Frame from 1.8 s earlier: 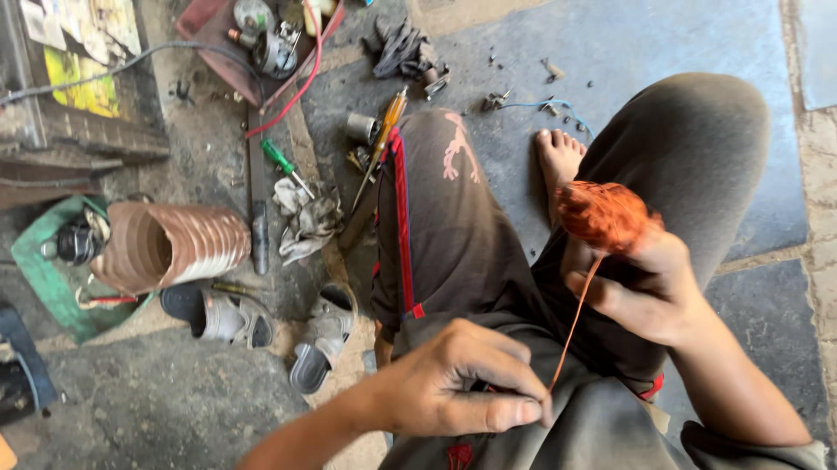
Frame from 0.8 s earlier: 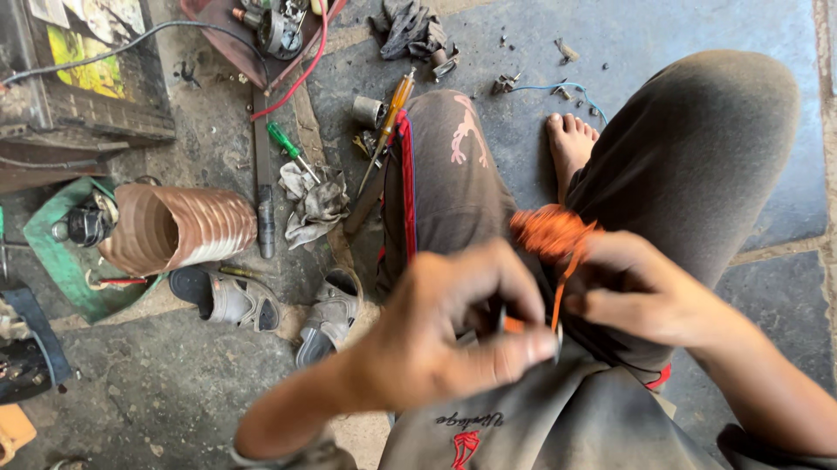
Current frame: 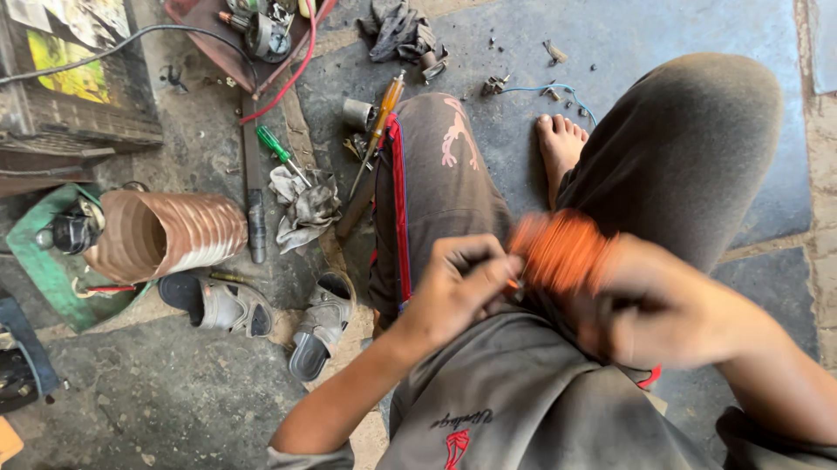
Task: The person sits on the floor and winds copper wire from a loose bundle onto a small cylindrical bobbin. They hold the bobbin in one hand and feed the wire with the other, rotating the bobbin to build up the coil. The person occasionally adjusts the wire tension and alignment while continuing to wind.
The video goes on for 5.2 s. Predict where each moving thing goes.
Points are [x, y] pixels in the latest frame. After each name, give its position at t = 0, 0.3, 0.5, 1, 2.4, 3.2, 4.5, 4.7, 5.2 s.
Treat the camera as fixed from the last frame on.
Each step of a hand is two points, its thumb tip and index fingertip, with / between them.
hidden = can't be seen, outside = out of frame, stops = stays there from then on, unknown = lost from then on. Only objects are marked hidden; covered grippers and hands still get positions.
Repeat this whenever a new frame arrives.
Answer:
copper wire bundle: [560, 252] [522, 239] [515, 285] [495, 277] [528, 250] [524, 260] [532, 250] [534, 248] [485, 314]
small black bobbin: [513, 285] [512, 277] [503, 269] [480, 248] [489, 274] [478, 215] [451, 253] [458, 258] [498, 244]
left hand: [526, 255]/[514, 283] [501, 256]/[486, 277] [517, 233]/[502, 259] [479, 224]/[466, 242] [484, 268]/[485, 257] [479, 234]/[476, 201] [454, 247]/[474, 259] [457, 258]/[470, 262] [497, 217]/[505, 229]
right hand: [590, 336]/[582, 333] [554, 299]/[526, 281] [564, 347]/[537, 327] [540, 320]/[533, 305] [552, 302]/[543, 283] [552, 316]/[550, 298] [546, 301]/[526, 275] [548, 306]/[526, 282] [528, 372]/[502, 344]

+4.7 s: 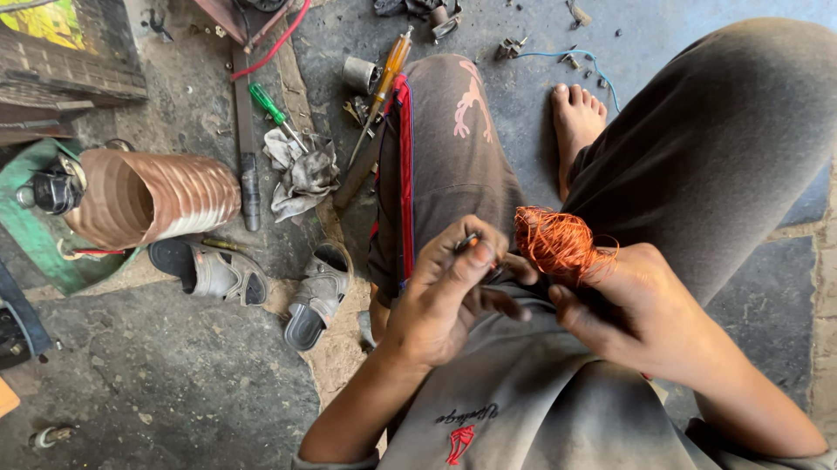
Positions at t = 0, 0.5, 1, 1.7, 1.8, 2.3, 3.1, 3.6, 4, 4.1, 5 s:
copper wire bundle: [556, 243] [498, 306] [539, 237] [558, 184] [561, 178] [600, 153] [568, 244] [566, 252] [582, 223] [578, 213] [532, 298]
small black bobbin: [476, 251] [516, 235] [499, 240] [499, 237] [495, 225] [493, 208] [559, 218] hidden hidden hidden [504, 224]
left hand: [476, 251]/[487, 255] [516, 207]/[524, 219] [511, 248]/[513, 236] [512, 229]/[499, 223] [511, 213]/[492, 209] [483, 216]/[493, 202] [539, 202]/[556, 195] [578, 236]/[582, 213] [549, 235]/[545, 218] [532, 239]/[522, 244] [525, 253]/[537, 231]
right hand: [566, 304]/[545, 279] [540, 367]/[514, 338] [546, 299]/[532, 281] [560, 265]/[549, 225] [567, 261]/[556, 225] [594, 248]/[581, 215] [581, 309]/[551, 283] [574, 304]/[557, 288] [594, 289]/[567, 257] [591, 282]/[568, 255] [579, 352]/[558, 342]

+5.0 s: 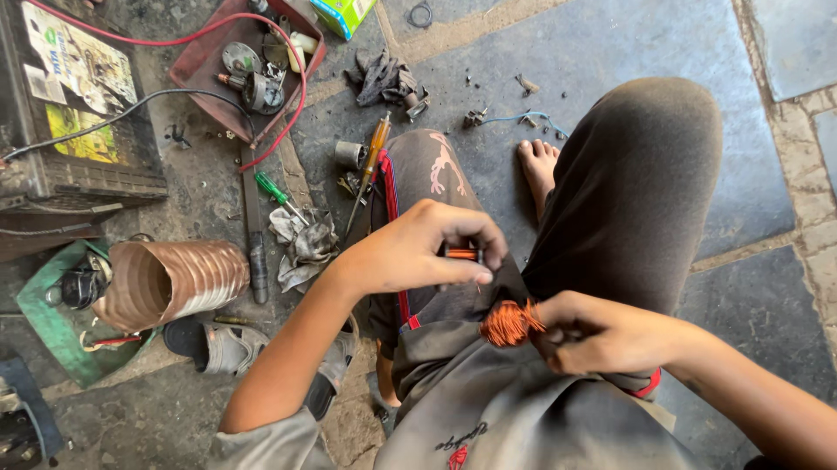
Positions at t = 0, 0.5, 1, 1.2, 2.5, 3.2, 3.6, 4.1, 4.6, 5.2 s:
copper wire bundle: [507, 322] [492, 237] [520, 260] [512, 238] [422, 202] [507, 259] [545, 232] [573, 193] [572, 217] [556, 213]
small black bobbin: [460, 253] [480, 285] [500, 319] [479, 281] hidden hidden hidden [486, 222] [507, 239] [547, 213]
left hand: [481, 275]/[489, 256] [526, 315]/[557, 282] [476, 311]/[473, 284] [458, 262]/[457, 249] [414, 202]/[410, 178] [509, 276]/[497, 240] [532, 266]/[525, 195] [501, 226]/[507, 212] [506, 206]/[511, 255] [559, 225]/[551, 213]
right hand: [557, 367]/[537, 361] [519, 315]/[498, 272] [612, 302]/[514, 288] [592, 281]/[509, 265] [485, 277]/[436, 244] [567, 345]/[544, 307] [578, 315]/[526, 255] [620, 274]/[548, 217] [622, 307]/[537, 232] [550, 322]/[529, 289]

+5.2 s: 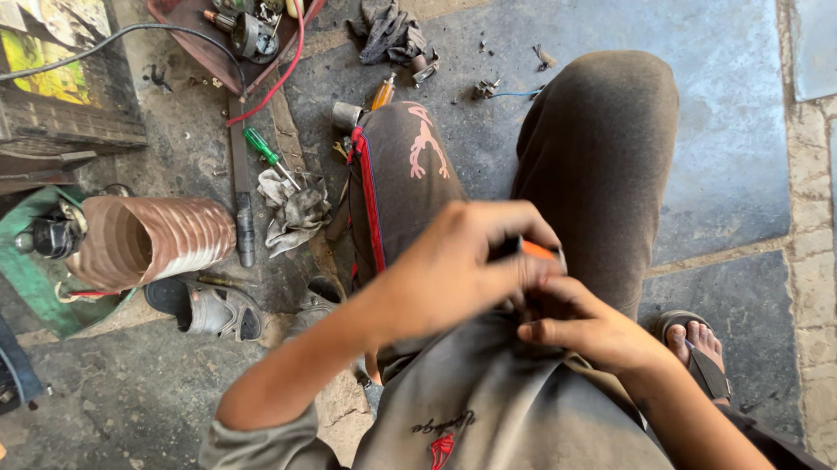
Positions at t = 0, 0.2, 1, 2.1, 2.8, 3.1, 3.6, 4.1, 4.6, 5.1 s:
copper wire bundle: [547, 235] [543, 230] [552, 278] [512, 186] [477, 202] [457, 226] [472, 178] [491, 229] [465, 191] [503, 196]
small black bobbin: [538, 252] [558, 301] [526, 279] [454, 202] [441, 231] [421, 180] [452, 241] [454, 211] [463, 259] [472, 250]
left hand: [547, 268]/[541, 250] [552, 314]/[568, 283] [533, 280]/[521, 274] [460, 219]/[463, 201] [439, 235]/[448, 218] [433, 180]/[429, 171] [465, 250]/[451, 227] [455, 213]/[463, 195] [481, 256]/[465, 228] [464, 252]/[468, 227]
right hand: [528, 333]/[512, 297] [560, 320]/[533, 249] [564, 331]/[520, 283] [511, 244]/[488, 182] [496, 260]/[453, 216] [495, 259]/[453, 237] [480, 248]/[457, 193] [512, 287]/[476, 238] [474, 256]/[453, 211] [509, 286]/[480, 191]

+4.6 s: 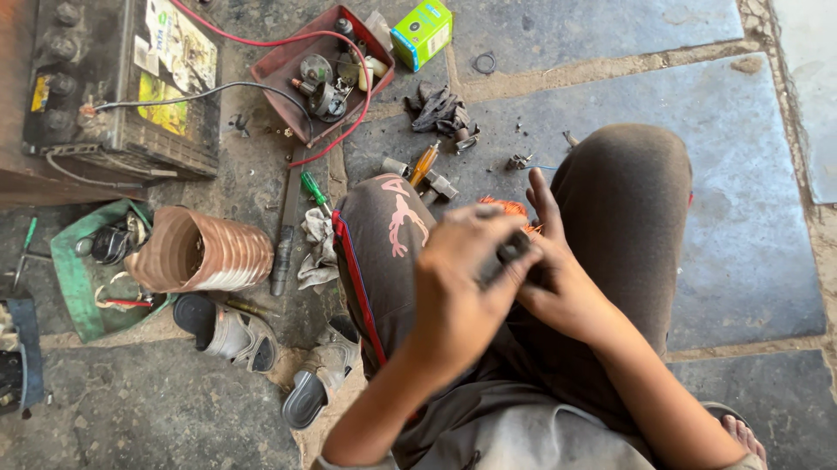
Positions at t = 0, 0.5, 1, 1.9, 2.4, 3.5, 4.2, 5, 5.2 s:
copper wire bundle: [507, 211] [548, 208] [507, 261] [538, 238] hidden [524, 239] [537, 205] [537, 210] [520, 206]
small black bobbin: [511, 249] [513, 260] [506, 211] [523, 222] [534, 229] [510, 195] [534, 238] [522, 244] [533, 242]
left hand: [528, 250]/[517, 218] [506, 259]/[511, 239] [517, 216]/[512, 201] [504, 258]/[520, 236] [549, 242]/[539, 209] [526, 209]/[519, 181] [553, 233]/[536, 220] [493, 205]/[515, 199] [486, 201]/[505, 186]
right hand: [510, 278]/[496, 227] [548, 297]/[526, 202] [535, 301]/[515, 257] [554, 299]/[522, 241] [529, 276]/[514, 231] [535, 271]/[513, 244] [524, 251]/[518, 200] [538, 273]/[523, 237] [528, 270]/[504, 203]

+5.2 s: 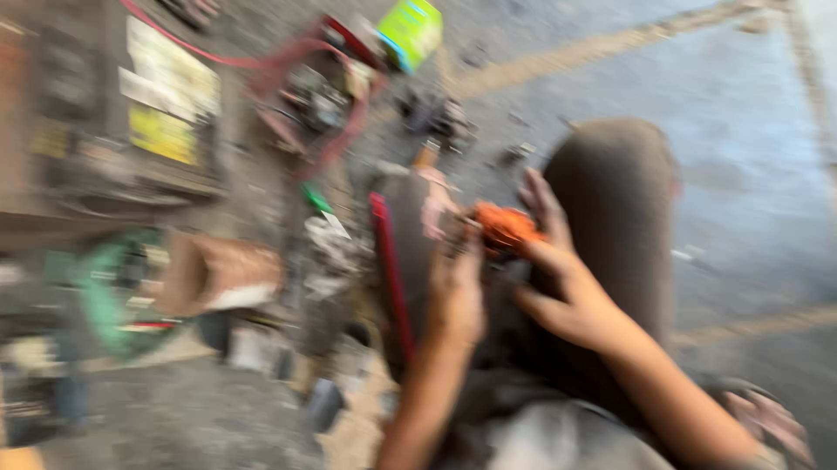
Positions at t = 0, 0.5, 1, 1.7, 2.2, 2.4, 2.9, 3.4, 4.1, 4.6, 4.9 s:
copper wire bundle: [505, 227] [551, 209] [532, 246] [540, 310] [544, 320] [469, 281] [483, 267] [525, 319] [579, 340] [559, 291] [575, 264]
small black bobbin: [521, 260] [549, 254] [524, 284] hidden hidden hidden [478, 317] hidden hidden [551, 331] [553, 302]
left hand: [472, 223]/[491, 204] [522, 236]/[533, 211] [555, 302]/[529, 215] [572, 344]/[565, 301] [581, 363]/[573, 314] [540, 327]/[517, 269] [477, 283]/[514, 275] [563, 392]/[554, 323] [617, 396]/[582, 333] [585, 358]/[531, 153] [568, 340]/[560, 277]
right hand: [518, 288]/[488, 226] [543, 282]/[537, 197] [526, 304]/[509, 240] [587, 355]/[532, 306] [588, 378]/[547, 303] [632, 352]/[572, 259] [786, 309]/[665, 207] [586, 432]/[532, 338] [569, 417]/[575, 383] [566, 394]/[548, 364] [570, 371]/[545, 292]

